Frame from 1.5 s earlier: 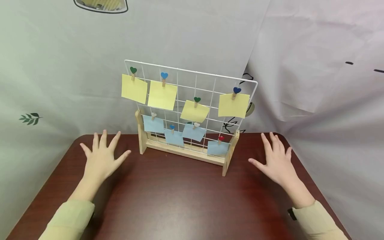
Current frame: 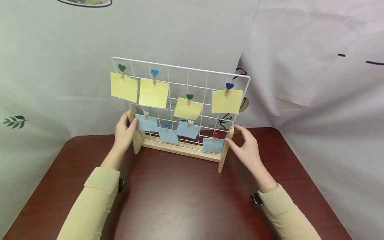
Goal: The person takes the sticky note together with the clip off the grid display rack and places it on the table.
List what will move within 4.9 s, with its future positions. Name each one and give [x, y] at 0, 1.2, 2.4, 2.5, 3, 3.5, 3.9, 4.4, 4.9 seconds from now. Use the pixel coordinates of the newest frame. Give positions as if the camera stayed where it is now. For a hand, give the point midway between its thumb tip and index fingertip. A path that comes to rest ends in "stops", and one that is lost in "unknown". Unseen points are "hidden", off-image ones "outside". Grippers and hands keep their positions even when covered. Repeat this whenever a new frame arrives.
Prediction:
white wire grid rack with wooden base: [180, 111] [181, 111] [179, 112] [179, 112] [178, 112] [176, 112] [171, 110] stops
left hand: [129, 114] [129, 118] [131, 119] [131, 119] [131, 119] [130, 118] [122, 115] [108, 107] [96, 93]
right hand: [228, 133] [228, 135] [229, 133] [228, 134] [228, 134] [230, 133] [235, 130] [238, 122] [215, 113]

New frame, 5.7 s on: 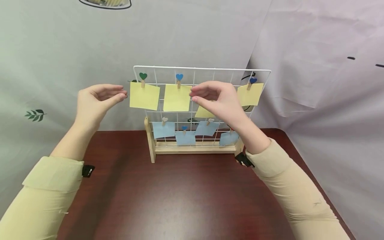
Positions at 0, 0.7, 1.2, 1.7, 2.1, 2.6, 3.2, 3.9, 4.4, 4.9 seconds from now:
yellow sticky note: [145, 96] [145, 96] [144, 96] [144, 96] [143, 96] [143, 96] [143, 96] [142, 97] [141, 98] [138, 100]
left hand: [120, 91] [127, 89] stops
right hand: [189, 94] [148, 87] [142, 81] [143, 79] [141, 76] [136, 74] [135, 73] [134, 74] [135, 71] [143, 71]

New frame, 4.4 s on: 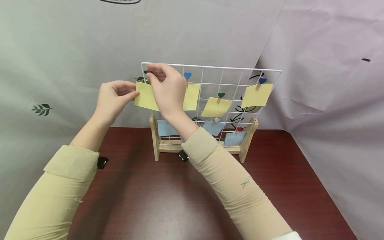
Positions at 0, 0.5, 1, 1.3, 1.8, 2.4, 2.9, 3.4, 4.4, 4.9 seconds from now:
yellow sticky note: [147, 96] [144, 98] [143, 103] [141, 113] [137, 129] [134, 145] [139, 153] [141, 157] stops
green heart wooden clip: [146, 75] [154, 74] [170, 79] [187, 87] [212, 103] [229, 119] [241, 129] [252, 141] [253, 159] [251, 159]
left hand: [134, 88] [127, 92] [126, 98] [124, 107] [120, 125] [118, 143] [124, 152] [129, 156] [127, 158] [126, 159]
right hand: [143, 67] [151, 68] [169, 74] [186, 83] [210, 100] [228, 116] [241, 127] [252, 140] [252, 158] [251, 159]

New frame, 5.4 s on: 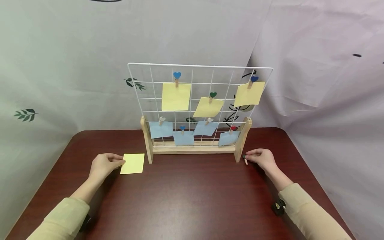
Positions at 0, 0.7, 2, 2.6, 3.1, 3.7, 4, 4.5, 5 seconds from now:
left hand: [118, 163] [116, 160] [128, 146] [139, 140] [149, 133] [153, 119] [154, 113] [157, 107] [161, 103]
right hand: [245, 158] [253, 151] [249, 137] [233, 133] [223, 128] [206, 120] [197, 113] [190, 103] [184, 89]

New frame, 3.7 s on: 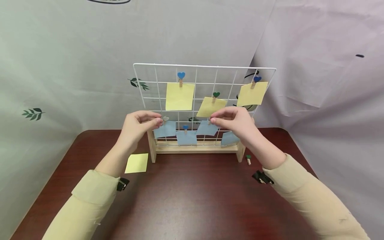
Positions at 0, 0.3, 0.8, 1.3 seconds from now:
left hand: [157, 118] [158, 112] [161, 107] [165, 103]
right hand: [209, 119] [201, 113] [193, 103] [188, 89]

